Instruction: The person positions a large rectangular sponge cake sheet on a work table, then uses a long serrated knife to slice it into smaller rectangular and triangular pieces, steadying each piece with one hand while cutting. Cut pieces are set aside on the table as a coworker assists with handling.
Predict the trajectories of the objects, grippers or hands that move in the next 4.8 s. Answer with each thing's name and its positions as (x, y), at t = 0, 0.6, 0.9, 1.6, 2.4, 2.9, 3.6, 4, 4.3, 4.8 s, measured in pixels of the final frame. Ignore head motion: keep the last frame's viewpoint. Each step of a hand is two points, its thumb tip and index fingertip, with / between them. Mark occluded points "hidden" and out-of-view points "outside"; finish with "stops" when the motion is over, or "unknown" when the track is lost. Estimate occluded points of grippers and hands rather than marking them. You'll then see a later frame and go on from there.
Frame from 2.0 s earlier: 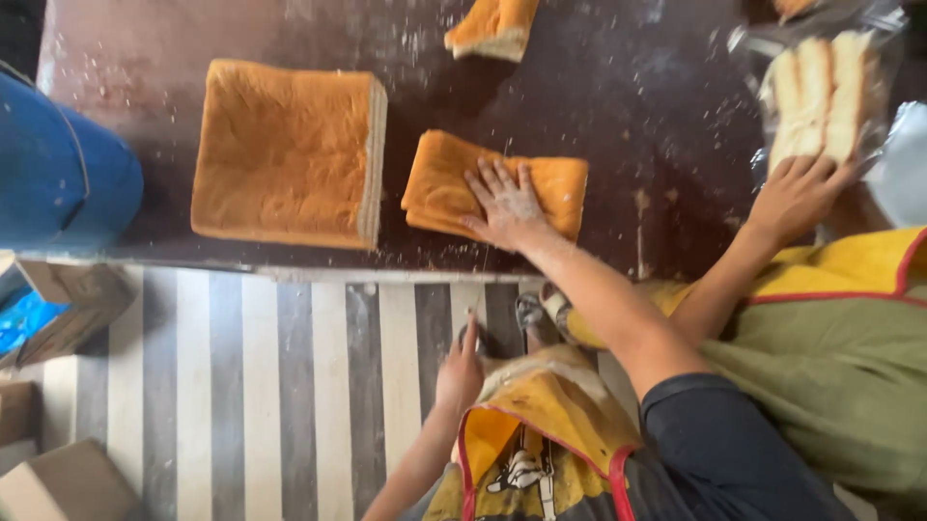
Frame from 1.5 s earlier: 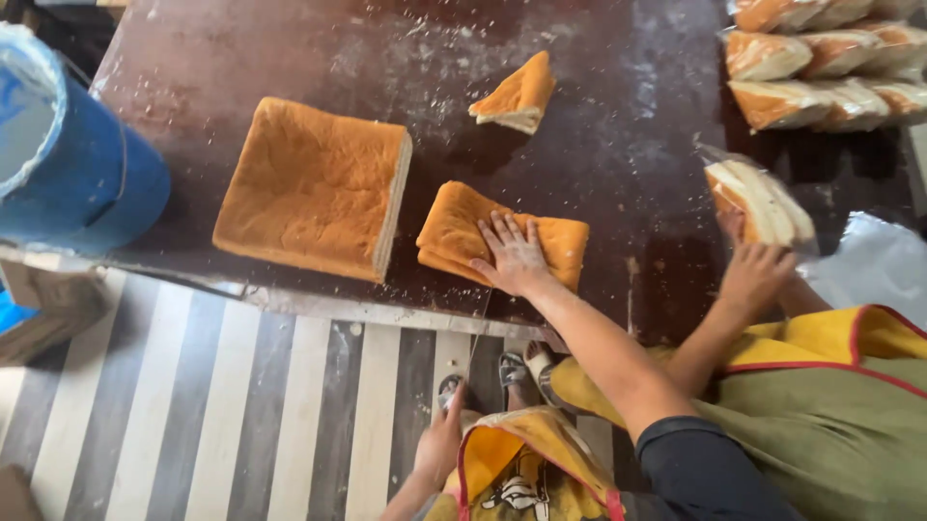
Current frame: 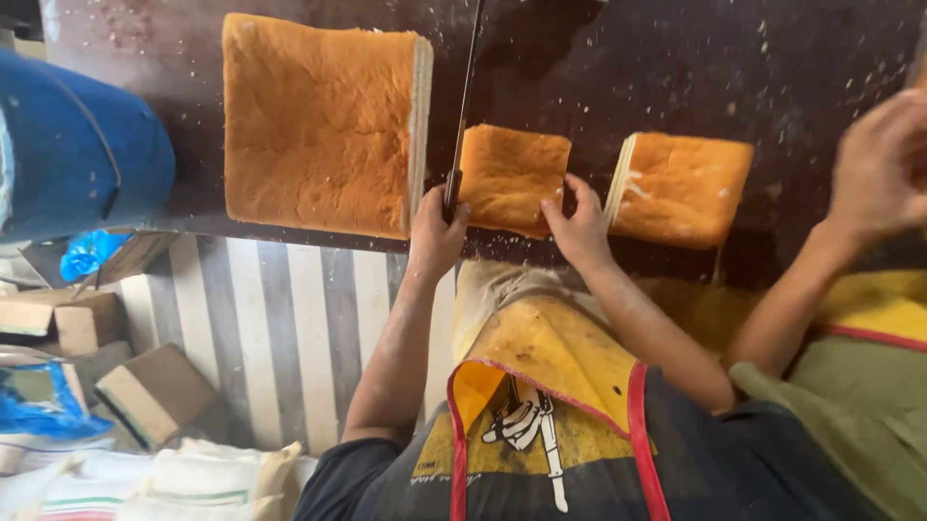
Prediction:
long serrated knife: (465, 104) (468, 93) (427, 91) (340, 102) (334, 120) (334, 120) (539, 140) (533, 152) (543, 136) (526, 164)
square sponge cake piece: (513, 178) (535, 180) (543, 169) (534, 168) (511, 176) (527, 169) (523, 156) stops
left hand: (466, 200)/(453, 187) (483, 184)/(472, 171) (452, 212)/(446, 191) (356, 227)/(323, 194) (492, 185)/(470, 149) (392, 208)/(369, 171) (490, 230)/(495, 186) (468, 263)/(482, 212) (486, 229)/(502, 179) (468, 273)/(484, 222)
right hand: (548, 197)/(570, 172) (547, 161)/(502, 118) (542, 182)/(492, 163) (569, 147)/(581, 136) (548, 194)/(568, 178) (566, 182)/(582, 157) (542, 142)/(571, 116) (543, 149)/(565, 115) (539, 156)/(563, 121) (542, 152)/(571, 115)

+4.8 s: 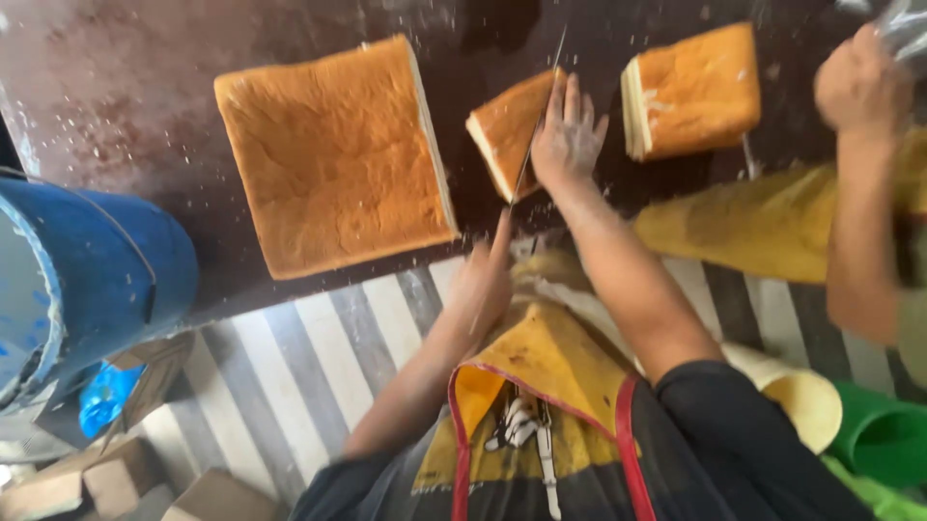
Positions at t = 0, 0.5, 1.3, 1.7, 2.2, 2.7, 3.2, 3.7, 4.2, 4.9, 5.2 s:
long serrated knife: (530, 142) (515, 191) (502, 202) (495, 217) (472, 298) (468, 257) (494, 161) (492, 85) (505, 123) (532, 108) (487, 120)
square sponge cake piece: (520, 133) (520, 133) (520, 133) (520, 133) (541, 145) (553, 136) (552, 36) outside stops
square sponge cake piece with cream smears: (691, 91) (691, 91) (691, 91) (691, 91) (691, 91) (691, 91) (691, 91) (691, 91) (639, 113) (662, 108) (611, 126)
left hand: (503, 267)/(504, 212) (506, 241)/(508, 192) (492, 262)/(497, 218) (489, 263)/(495, 223) (443, 399)/(439, 364) (471, 408)/(461, 375) (502, 248)/(494, 204) (512, 190)/(490, 155) (525, 235)/(504, 203) (548, 242)/(527, 207) (532, 256)/(506, 228)
right hand: (543, 124)/(563, 78) (494, 146)/(519, 89) (490, 155)/(517, 95) (489, 163)/(515, 102) (538, 134)/(562, 82) (597, 164)/(629, 159) (575, 55)/(579, 71) (682, 82)/(718, 48) (664, 99)/(698, 77) (686, 126)/(697, 115) (641, 144)/(665, 124)

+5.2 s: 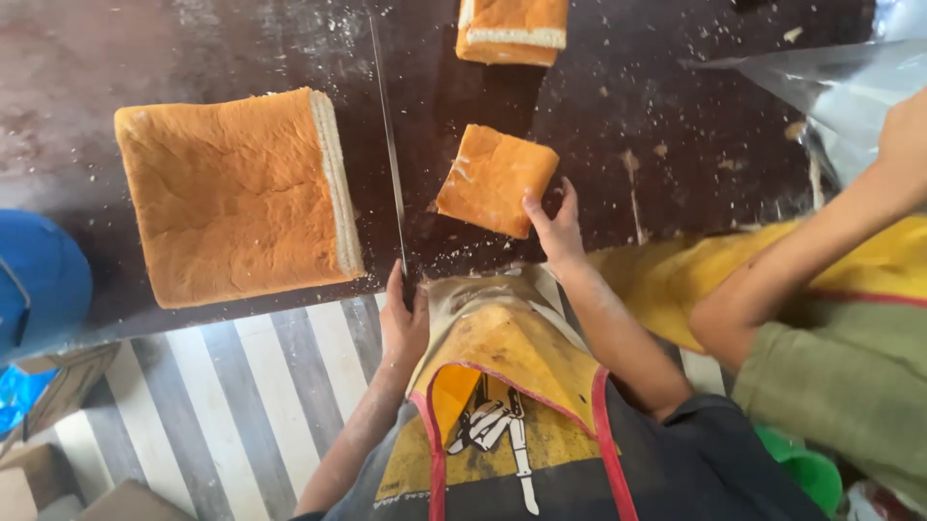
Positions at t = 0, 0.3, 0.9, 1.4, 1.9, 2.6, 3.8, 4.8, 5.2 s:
long serrated knife: (391, 159) (383, 169) (346, 179) (374, 152) (366, 157) (373, 203) (416, 218) (425, 212) (421, 235)
square sponge cake piece with cream smears: (497, 179) (432, 175) (405, 177) (365, 176) (365, 176) (365, 176) (365, 176) (365, 176) (364, 157)
left hand: (420, 292)/(398, 263) (418, 298)/(391, 271) (394, 292)/(368, 269) (425, 269)/(394, 233) (414, 250)/(385, 217) (433, 329)/(398, 280) (448, 279)/(417, 243) (454, 263)/(426, 228) (491, 443)/(467, 412)
right hand: (528, 199)/(553, 184) (452, 187)/(474, 155) (448, 164)/(473, 129) (405, 162)/(393, 126) (387, 158)/(377, 128) (389, 155)/(379, 126) (362, 193)/(345, 126) (357, 189)/(343, 121) (387, 132)/(392, 64)

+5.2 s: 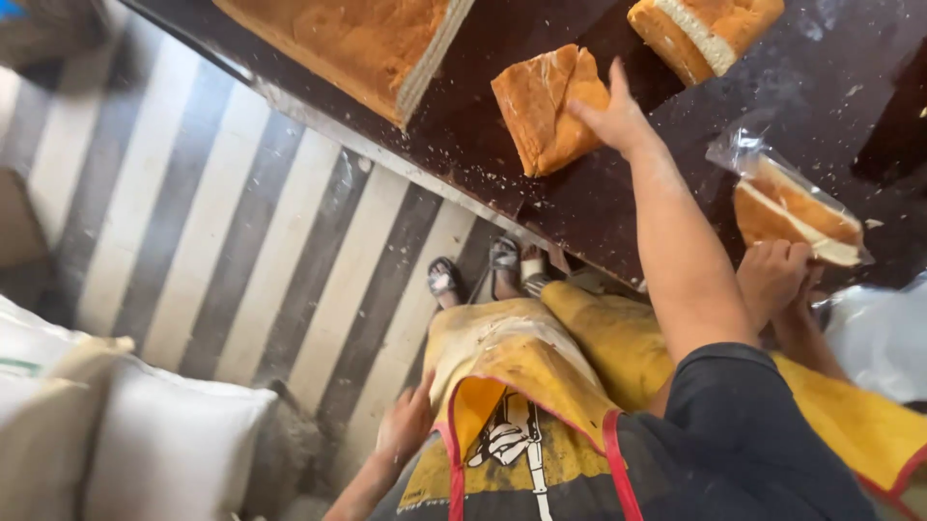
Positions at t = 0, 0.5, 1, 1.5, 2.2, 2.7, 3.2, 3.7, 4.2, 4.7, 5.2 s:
long serrated knife: (518, 205) (496, 224) (543, 214) (505, 175) (327, 25) (349, 31) (354, 44) (365, 30) (356, 29) (334, 90) (313, 118)
large sponge cake sheet: (355, 43) (355, 43) (355, 43) (355, 43) (310, 71) (319, 55) stops
square sponge cake piece: (704, 32) (704, 32) (704, 32) (748, 41) (683, 88) stops
square sponge cake piece with cream smears: (550, 110) (592, 165) (655, 160) (672, 133) (634, 128) stops
left hand: (430, 408)/(429, 370) (459, 316)/(462, 280) (490, 271)/(510, 237) (417, 275)/(428, 235) (268, 175)/(270, 120) (286, 186)/(289, 132) (292, 198)/(299, 134) (307, 168)/(316, 105) (304, 172)/(308, 107) (290, 211)/(296, 141) (266, 226)/(273, 171)
right hand: (571, 105)/(618, 57) (628, 211)/(609, 219) (649, 184)/(637, 179) (669, 191)/(662, 184) (354, 26)/outside (366, 20)/outside (375, 23)/outside (378, 31)/outside (336, 109)/(359, 64) (336, 106)/(362, 63) (323, 111)/(349, 66)

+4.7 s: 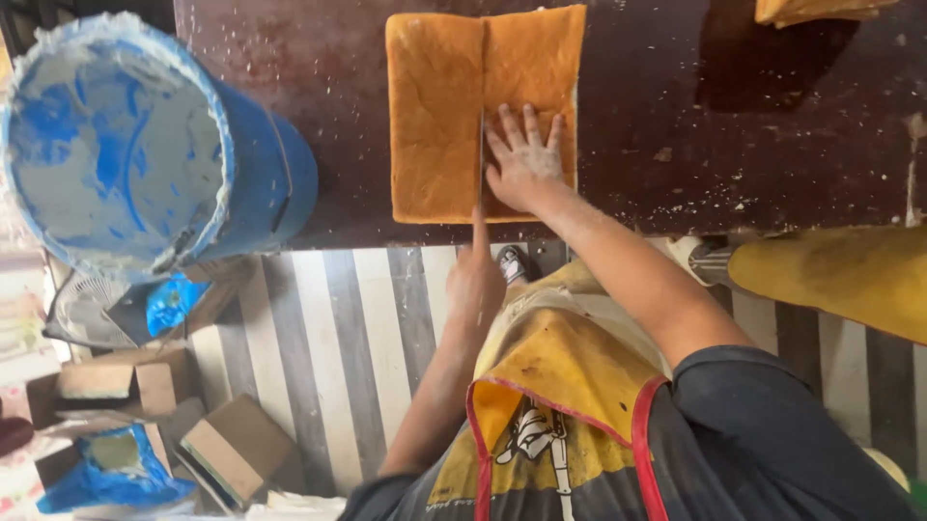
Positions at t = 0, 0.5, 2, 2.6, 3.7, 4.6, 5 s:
long serrated knife: (481, 152) (471, 185) (481, 204) (472, 207) (509, 94) (500, 112) (515, 155)
sponge cake piece: hidden hidden hidden hidden (600, 155) (482, 139) (482, 139)
left hand: (490, 265)/(471, 207) (476, 288)/(462, 242) (483, 268)/(477, 227) (476, 269)/(465, 233) (495, 236)/(481, 190) (503, 257)/(490, 205) (512, 292)/(504, 243)
right hand: (486, 164)/(488, 120) (479, 173)/(481, 128) (494, 165)/(493, 115) (517, 46)/outside (672, 147)/(704, 136) (512, 150)/(510, 104) (521, 139)/(521, 94)

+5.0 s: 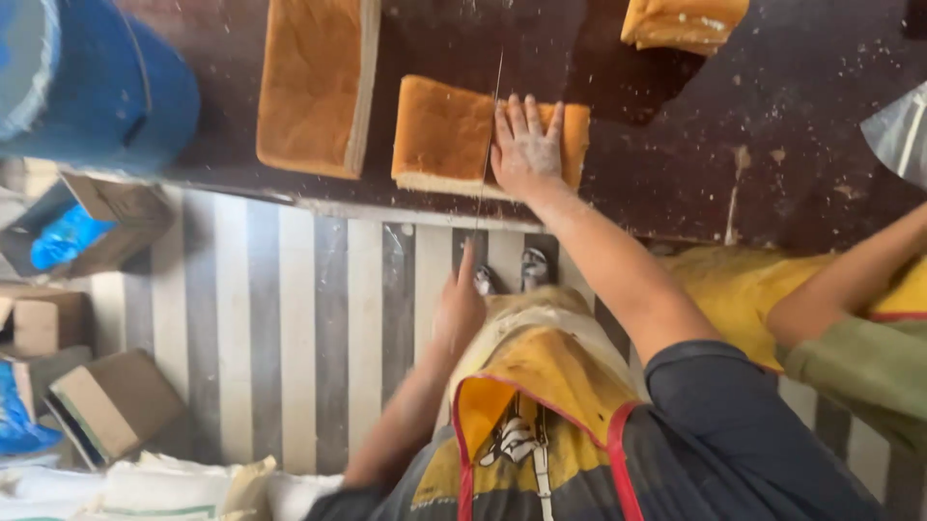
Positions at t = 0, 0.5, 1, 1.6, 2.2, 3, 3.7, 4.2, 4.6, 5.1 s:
long serrated knife: (488, 156) (489, 163) (481, 159) (500, 151) (424, 199) (378, 159) (441, 98) (422, 136) (435, 146) (503, 107)
sponge cake piece: (478, 139) (478, 139) (478, 139) (478, 139) (461, 143) (493, 138) (480, 173) (482, 175) (500, 139) (490, 135)
square sponge cake piece: hidden hidden hidden (526, 153) (636, 194) stops
left hand: (471, 288)/(468, 240) (477, 280)/(469, 234) (466, 285)/(464, 236) (496, 276)/(490, 236) (426, 336)/(408, 304) (408, 292)/(389, 266) (452, 209)/(433, 181) (429, 245)/(415, 234) (422, 265)/(410, 238) (473, 236)/(468, 191)
right hand: (495, 141)/(500, 98) (492, 148)/(500, 102) (486, 146)/(493, 98) (508, 144)/(519, 99) (497, 147)/(452, 128) (521, 103)/(529, 94) (503, 147)/(530, 126) (508, 193)/(532, 163) (530, 149)/(550, 127) (521, 146)/(558, 116)

